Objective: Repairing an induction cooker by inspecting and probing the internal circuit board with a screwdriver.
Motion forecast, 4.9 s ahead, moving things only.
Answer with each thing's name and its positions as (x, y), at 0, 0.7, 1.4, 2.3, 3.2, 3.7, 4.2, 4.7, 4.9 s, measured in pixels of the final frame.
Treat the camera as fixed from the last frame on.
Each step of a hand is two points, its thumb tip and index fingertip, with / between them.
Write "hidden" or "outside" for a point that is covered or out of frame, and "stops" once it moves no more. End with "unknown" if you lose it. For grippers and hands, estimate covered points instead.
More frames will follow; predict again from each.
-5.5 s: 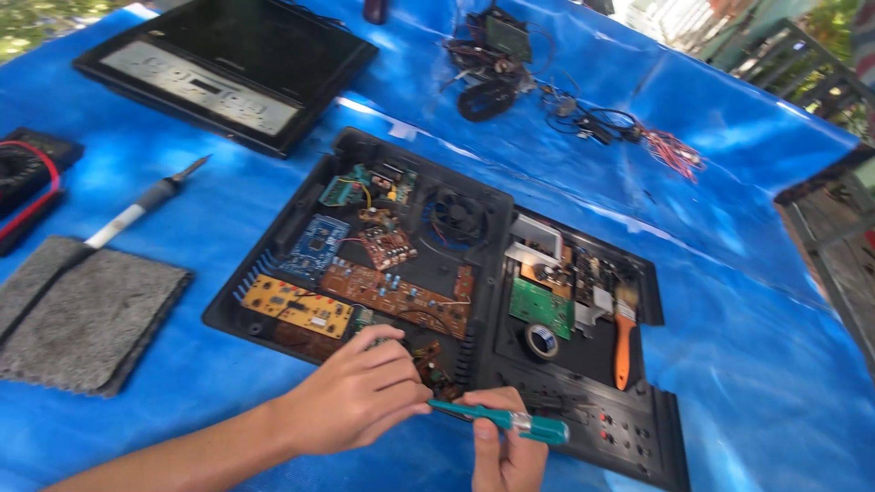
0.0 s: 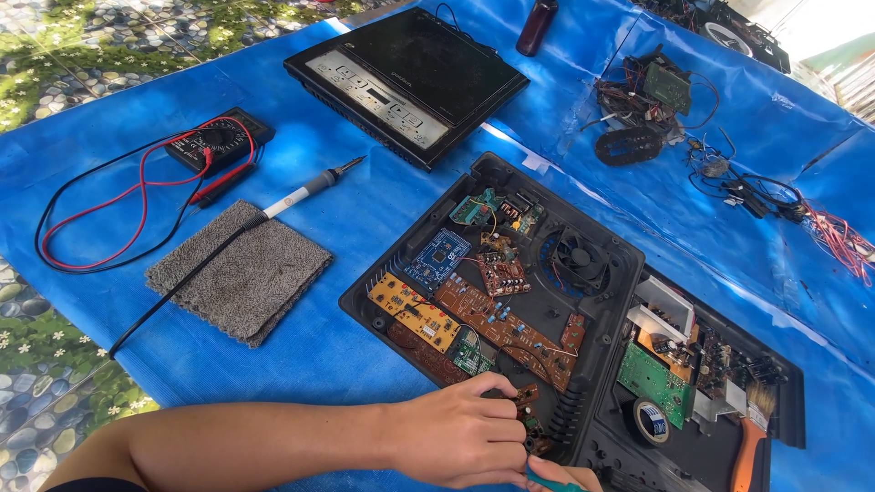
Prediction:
teal tester screwdriver: (552, 484) outside outside outside outside outside outside stops
left hand: (530, 476)/(505, 463) (534, 484)/(507, 470) (533, 484)/(509, 468) outside/(511, 483) outside/(494, 489) outside/(483, 484) outside/(481, 483) stops
right hand: outside/(536, 459) (535, 490)/(532, 466) outside/(600, 456) outside/(618, 475) outside/(629, 471) outside/(570, 473) outside/(556, 471) outside/(557, 473) outside/(557, 474)

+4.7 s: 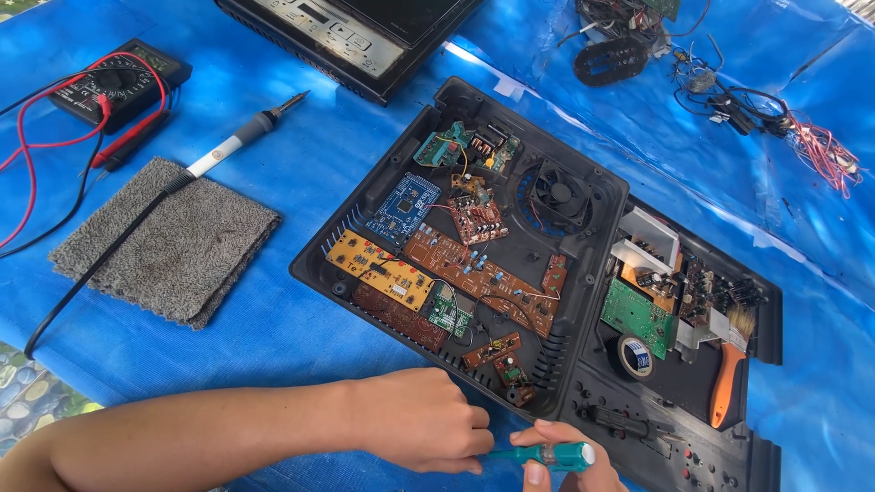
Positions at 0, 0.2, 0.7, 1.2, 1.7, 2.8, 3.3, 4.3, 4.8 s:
teal tester screwdriver: (536, 454) (537, 455) (532, 450) (525, 448) (601, 464) (602, 449) (594, 441) stops
right hand: (533, 461)/(542, 414) (535, 463)/(542, 415) (529, 450)/(541, 409) (520, 435)/(523, 417) (631, 487)/(627, 442) (590, 451)/(617, 421) (581, 445)/(603, 419) (586, 444)/(606, 418) (580, 443)/(600, 422)

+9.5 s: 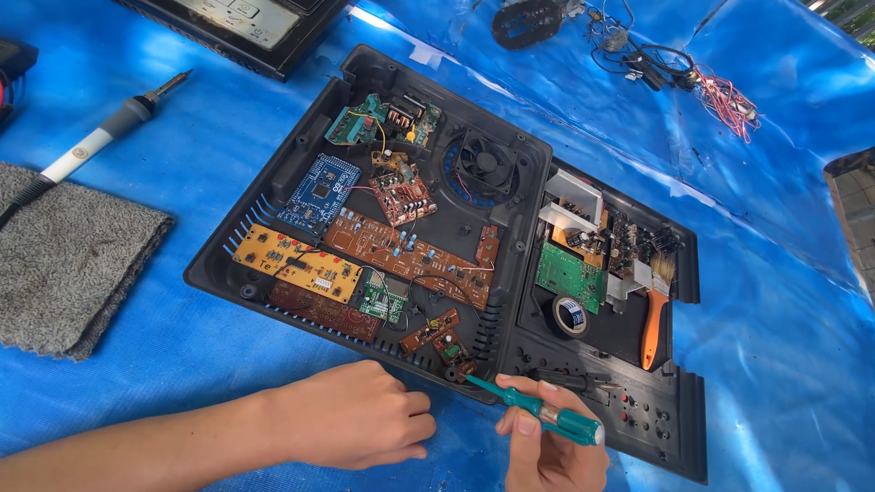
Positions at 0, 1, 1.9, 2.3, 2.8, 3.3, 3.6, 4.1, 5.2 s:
teal tester screwdriver: (533, 406) (537, 408) (535, 404) (535, 400) (534, 398) (539, 400) (541, 398) (538, 394) (536, 384)
right hand: (528, 414)/(540, 389) (527, 417)/(543, 388) (528, 412)/(542, 384) (531, 411)/(544, 376) (533, 407)/(544, 376) (537, 410)/(550, 376) (536, 408)/(552, 377) (535, 403)/(547, 373) (539, 395)/(535, 348)

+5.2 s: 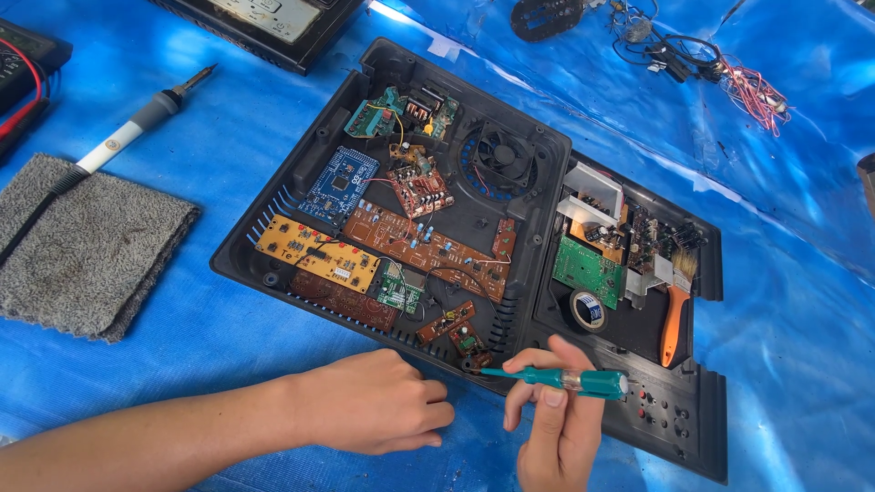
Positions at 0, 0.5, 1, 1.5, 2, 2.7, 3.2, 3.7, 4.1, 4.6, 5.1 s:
teal tester screwdriver: (554, 377) (556, 377) (558, 384) (550, 401) (551, 408) (556, 404) (551, 405) (548, 409) (528, 410) (533, 416) (537, 412)
right hand: (557, 388)/(553, 341) (560, 382)/(526, 358) (532, 373)/(537, 340) (502, 377)/(538, 337) (502, 387)/(510, 366) (505, 386)/(533, 371) (499, 387)/(531, 370) (496, 386)/(524, 379) (482, 387)/(509, 361) (484, 390)/(517, 369) (489, 388)/(516, 370)

